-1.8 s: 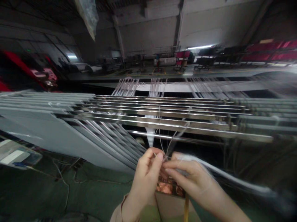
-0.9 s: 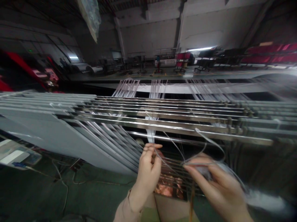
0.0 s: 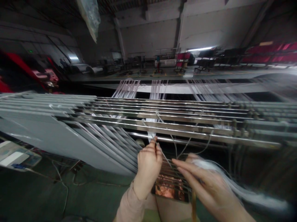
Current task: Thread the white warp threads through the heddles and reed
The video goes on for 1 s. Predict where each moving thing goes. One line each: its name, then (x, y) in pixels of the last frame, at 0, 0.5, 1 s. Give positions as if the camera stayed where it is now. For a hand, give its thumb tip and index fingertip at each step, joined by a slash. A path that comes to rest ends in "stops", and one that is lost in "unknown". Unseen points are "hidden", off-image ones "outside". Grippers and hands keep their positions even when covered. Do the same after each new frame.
bundle of white warp threads: (213, 167) (212, 166) (229, 179)
left hand: (157, 145)/(157, 139) (157, 156)/(162, 154) (167, 159)/(167, 157)
right hand: (183, 169)/(173, 162) (182, 167)/(171, 163) (190, 174)/(188, 172)

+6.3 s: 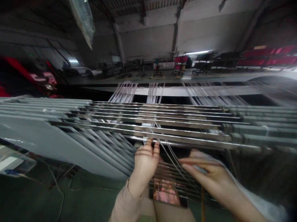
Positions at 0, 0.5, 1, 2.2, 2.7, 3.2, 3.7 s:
bundle of white warp threads: (225, 170) (218, 166) (221, 172) (208, 175) (212, 174) (230, 190) hidden
left hand: (161, 143)/(162, 145) (159, 165)/(166, 160) (162, 156)/(165, 157) (177, 205)/(176, 211) (159, 191)/(163, 200) (152, 184)/(150, 172) (166, 174)/(175, 173)
right hand: (186, 164)/(180, 165) (182, 166)/(182, 166) (188, 169)/(180, 166) (171, 173)/(167, 178) (171, 172)/(165, 170) (216, 191)/(213, 192) unknown

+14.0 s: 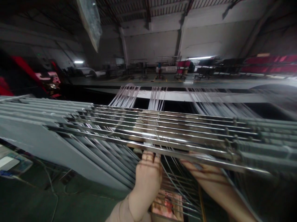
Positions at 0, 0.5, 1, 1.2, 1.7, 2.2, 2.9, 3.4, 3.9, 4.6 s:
bundle of white warp threads: (225, 175) (230, 179) (233, 180) (232, 182) (226, 185) (216, 168) (221, 175) (221, 175) (218, 176) (215, 177)
left hand: (156, 163)/(159, 156) (165, 167)/(166, 163) (161, 162)/(163, 158) (166, 168)/(173, 167) (169, 176)/(178, 178) (160, 166)/(165, 163) (158, 173)/(164, 167) (161, 159)/(164, 157) (170, 190)/(155, 165) (163, 185)/(158, 164)
right hand: (191, 165)/(187, 158) (189, 160)/(183, 157) (197, 158)/(191, 159) (191, 165)/(187, 162) (181, 167)/(178, 162) (185, 166)/(181, 162) (197, 171)/(194, 167) (188, 172)/(179, 171) (195, 173)/(192, 170) (184, 165)/(177, 159)

